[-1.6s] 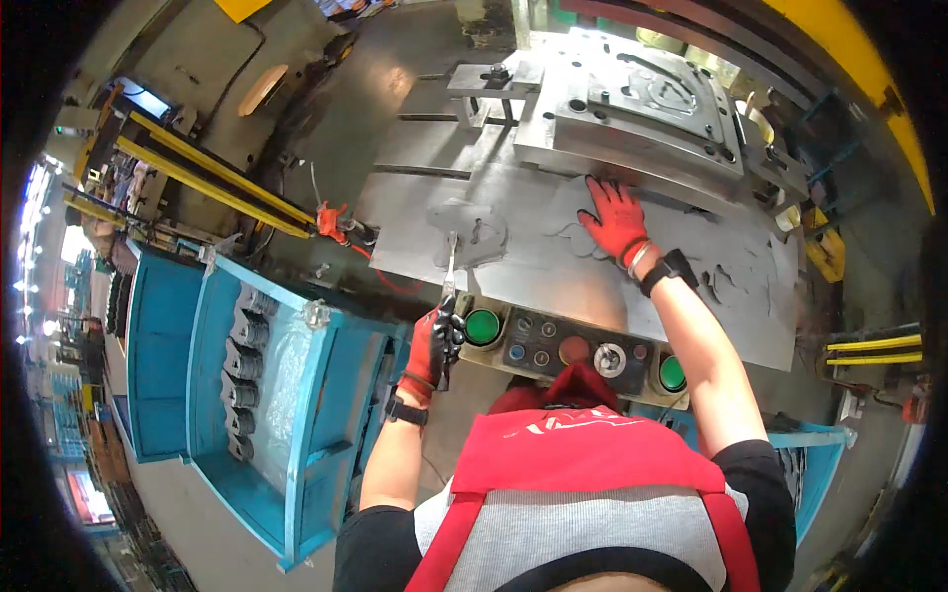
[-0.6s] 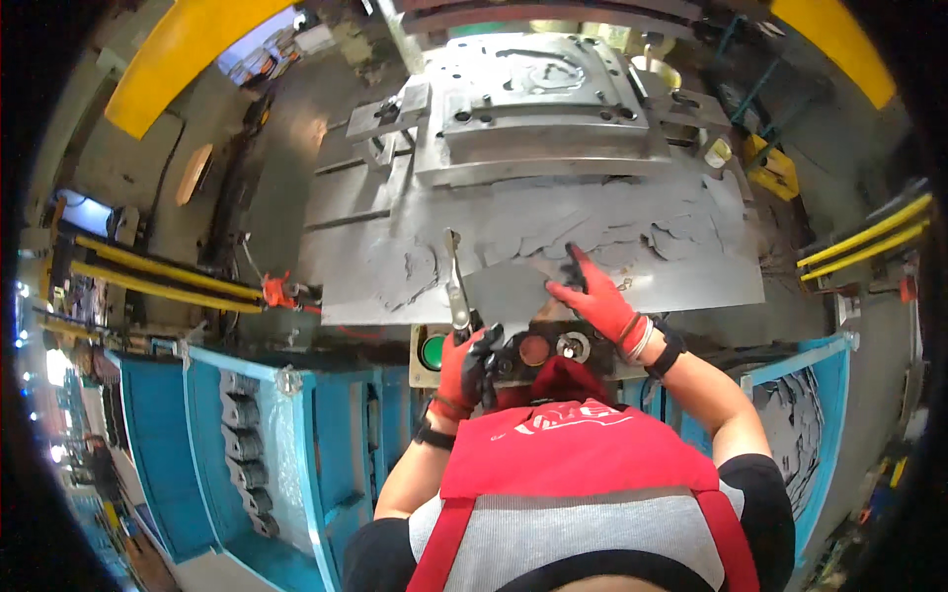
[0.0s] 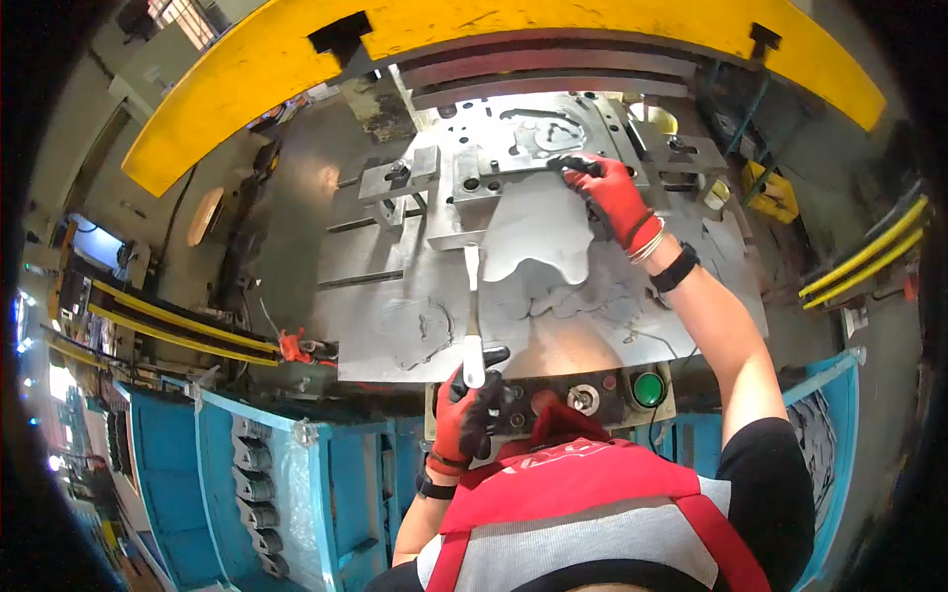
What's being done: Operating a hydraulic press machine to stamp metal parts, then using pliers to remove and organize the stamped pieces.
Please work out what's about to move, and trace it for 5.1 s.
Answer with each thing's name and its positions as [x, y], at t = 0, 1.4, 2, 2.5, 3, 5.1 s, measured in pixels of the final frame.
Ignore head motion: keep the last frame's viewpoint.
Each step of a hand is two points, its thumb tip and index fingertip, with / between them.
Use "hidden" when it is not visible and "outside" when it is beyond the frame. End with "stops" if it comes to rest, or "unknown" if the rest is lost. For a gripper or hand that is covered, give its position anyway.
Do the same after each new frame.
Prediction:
long metal pliers: [474, 348] [420, 339] [425, 338] [403, 377] [368, 415] [515, 204]
shaped sheet metal plate: [536, 229] [514, 215] [538, 220] [551, 127] [418, 332] [418, 332]
left hand: [484, 382]/[492, 361] [409, 370]/[452, 360] [418, 365]/[456, 369] [393, 391]/[428, 380] [371, 414]/[391, 408] [506, 225]/[531, 240]
right hand: [572, 180]/[563, 176] [549, 177]/[537, 159] [589, 188]/[577, 172] [587, 119]/[596, 112] [592, 176]/[591, 160] [648, 392]/[660, 379]

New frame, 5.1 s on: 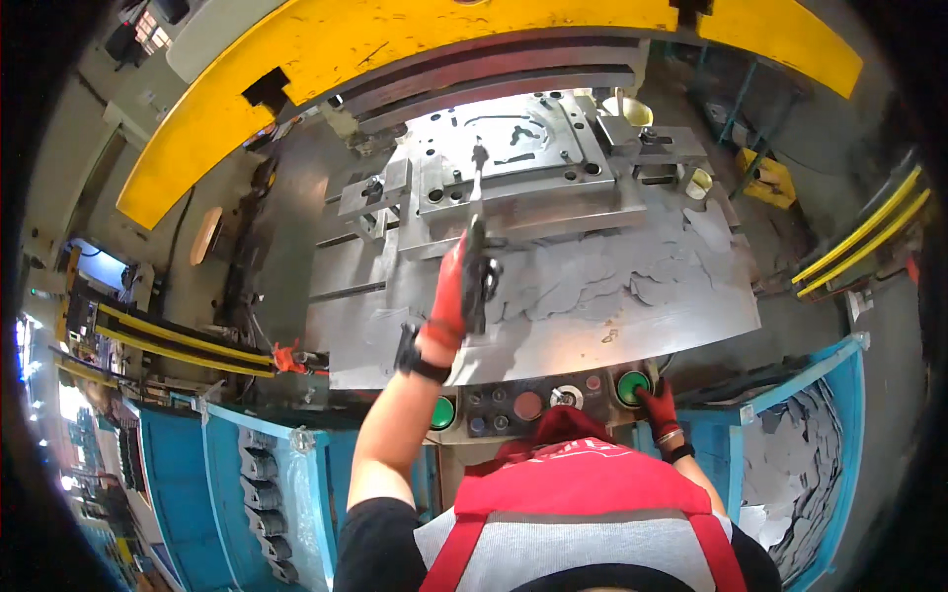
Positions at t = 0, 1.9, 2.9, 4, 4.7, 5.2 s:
long metal pliers: [476, 212] [372, 385] [359, 420] [408, 420] [393, 366] [493, 179]
shaped sheet metal plate: hidden [575, 182] [503, 141] [503, 141] [503, 141] [515, 139]
left hand: [466, 233]/[495, 246] [376, 398]/[395, 407] [371, 426]/[384, 429] [437, 419]/[416, 424] [422, 386]/[419, 364] [484, 183]/[501, 210]
right hand: [639, 390]/[652, 376] [617, 155]/[608, 148] [588, 211]/[588, 192] [630, 398]/[665, 380] [633, 394]/[660, 377] [661, 394]/[671, 384]

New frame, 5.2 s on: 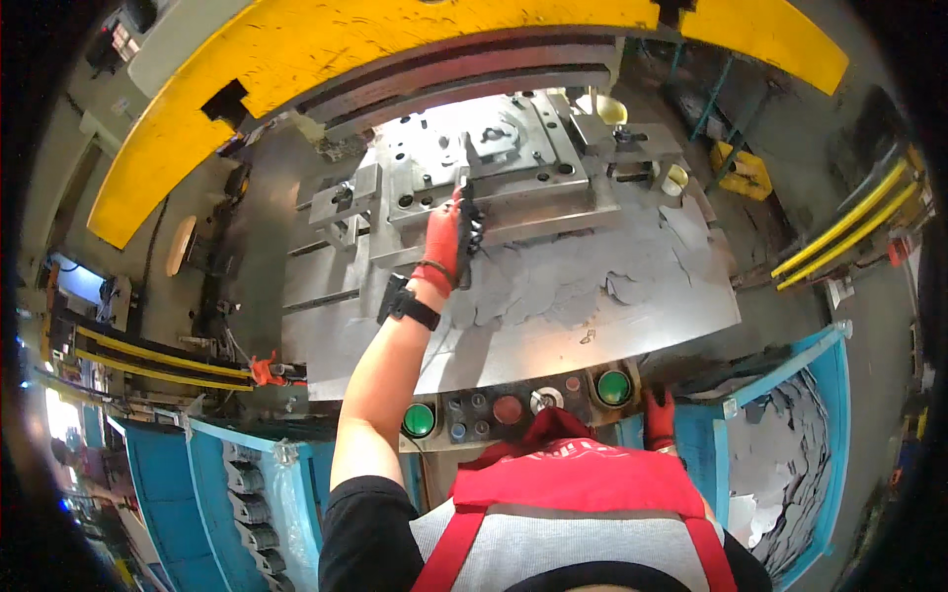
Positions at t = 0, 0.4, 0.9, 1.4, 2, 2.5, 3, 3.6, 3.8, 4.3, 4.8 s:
long metal pliers: [464, 181] [374, 312] [377, 395] [373, 394] [385, 403] [451, 365] [439, 354] [361, 382] [346, 405] [330, 425] [393, 427]
shaped sheet metal plate: [486, 139] [398, 232] [375, 344] stops
shaped sheet metal plate: hidden hidden [482, 282] [493, 287] [499, 321] [496, 353] [493, 349] [511, 145] [487, 131] [475, 139] [475, 139]
left hand: [454, 186]/[473, 212] [373, 334]/[404, 352] [380, 414]/[396, 423] [378, 413]/[396, 420] [396, 423]/[412, 429] [471, 383]/[466, 376] [475, 380]/[461, 364] [394, 407]/[389, 391] [389, 429]/[379, 408] [361, 428]/[351, 424] [414, 430]/[406, 432]
right hand: [643, 390]/[653, 379] [561, 327]/[563, 305] [475, 296]/[481, 235] [485, 299]/[503, 259] [530, 349]/[510, 303] [521, 364]/[512, 341] [535, 341]/[540, 323] [549, 138]/[550, 125] [521, 118]/[525, 112] [513, 146]/[516, 130] [634, 378]/[647, 367]

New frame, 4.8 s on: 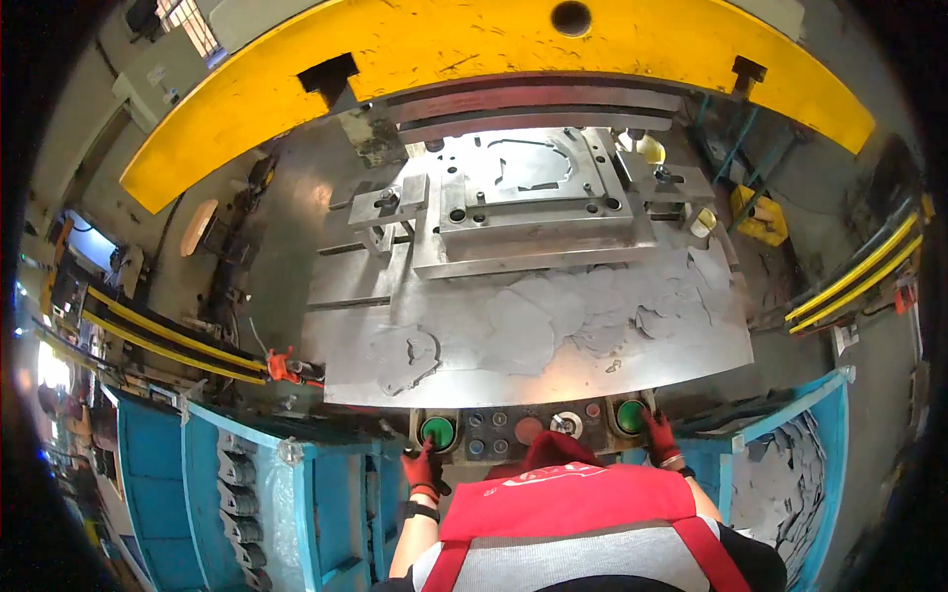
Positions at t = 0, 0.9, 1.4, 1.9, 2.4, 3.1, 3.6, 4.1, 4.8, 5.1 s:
long metal pliers: [404, 440] [401, 437] [377, 387] [505, 203] [402, 362] [406, 392] [474, 365] [420, 368] [352, 415] [355, 448]
shaped sheet metal plate: [530, 164] [530, 164] [530, 164] [530, 167] [424, 284] [406, 355] stops
shaped sheet metal plate: hidden hidden hidden hidden hidden [545, 326] [541, 353] [575, 195] [541, 163] [531, 163]
left hand: [427, 445]/[416, 445] [432, 437]/[410, 442] [415, 418]/[408, 391] [500, 211]/[515, 237] [399, 385]/[424, 403] [419, 406]/[432, 411] [505, 398]/[511, 387] [454, 397]/[461, 380] [377, 432]/[372, 420] [383, 451]/[377, 448]
right hand: [647, 410]/[660, 401] [628, 418]/[659, 405] [630, 416]/[652, 404] [666, 411]/[673, 402] [529, 372]/[538, 325] [582, 348]/[573, 331] [604, 361]/[602, 327] [614, 204]/[616, 185] [575, 163]/[579, 153] [681, 329]/[687, 313]

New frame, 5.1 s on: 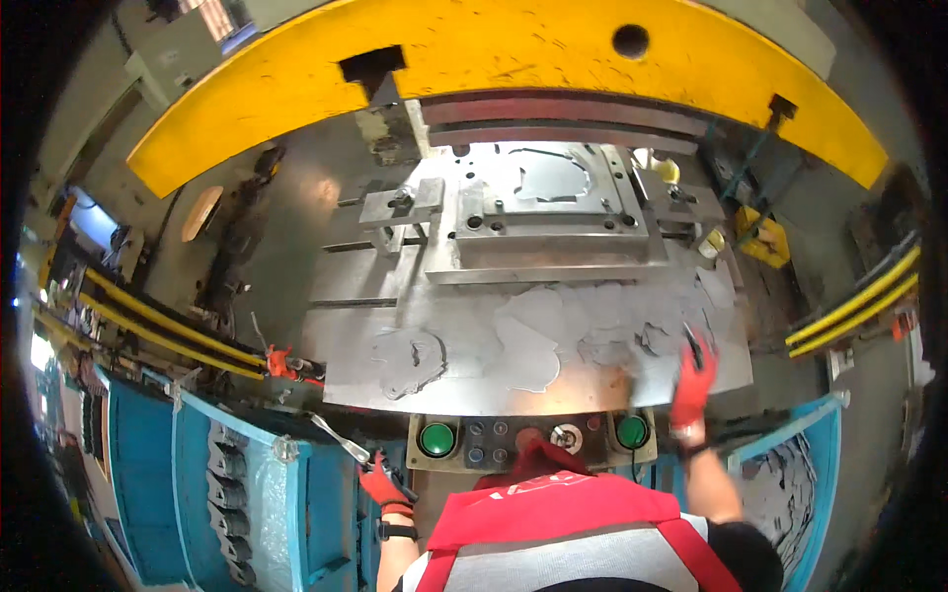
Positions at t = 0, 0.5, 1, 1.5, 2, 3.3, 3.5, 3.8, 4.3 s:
long metal pliers: [353, 448] [410, 432] [408, 434] [380, 453] [527, 226] [407, 417] [393, 412] [382, 416] [358, 421]
shaped sheet metal plate: [551, 175] [551, 175] [551, 175] [551, 175] [551, 175] [410, 359] stops
shaped sheet metal plate: hidden hidden hidden hidden hidden [570, 339] [599, 278] [570, 182] [559, 175]
left hand: [381, 452]/[374, 449] [446, 429]/[419, 443] [444, 430]/[419, 444] [388, 464]/[395, 459] [522, 242]/[540, 259] [406, 432]/[422, 441] [398, 427]/[413, 436] [385, 431]/[404, 442] [363, 438]/[385, 444]
right hand: [684, 349]/[692, 333] [574, 386]/[579, 375] unknown

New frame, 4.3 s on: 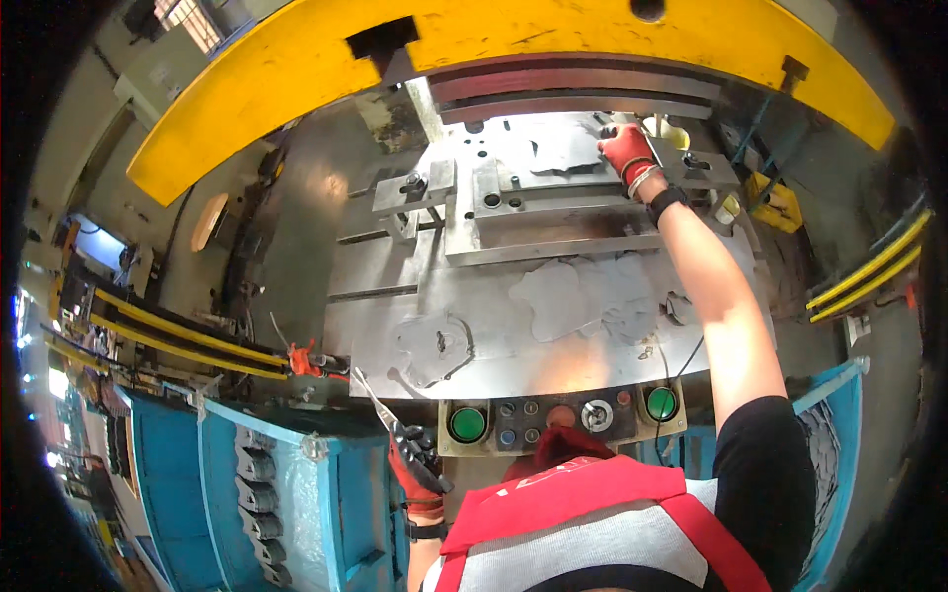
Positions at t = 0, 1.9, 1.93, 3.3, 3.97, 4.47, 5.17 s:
long metal pliers: [385, 414] [399, 429] [404, 420] [428, 393] [468, 371] [531, 346] [391, 393]
shaped sheet metal plate: [567, 147] [553, 150] [553, 150] [434, 338] [433, 347] stops
shaped sheet metal plate: hidden hidden hidden [551, 302] [563, 343] [599, 334] [574, 144]
left hand: [392, 431]/[415, 435] [417, 447]/[420, 442] [423, 441]/[422, 431] [426, 413]/[451, 428] [479, 391]/[501, 397] [571, 397]/[574, 376] [440, 422]/[436, 402]
right hand: [599, 140]/[605, 130] [654, 404]/[670, 390] [655, 403]/[670, 390] [542, 297]/[558, 249] [594, 351]/[587, 335] [648, 372]/[652, 334] [610, 136]/[610, 133]

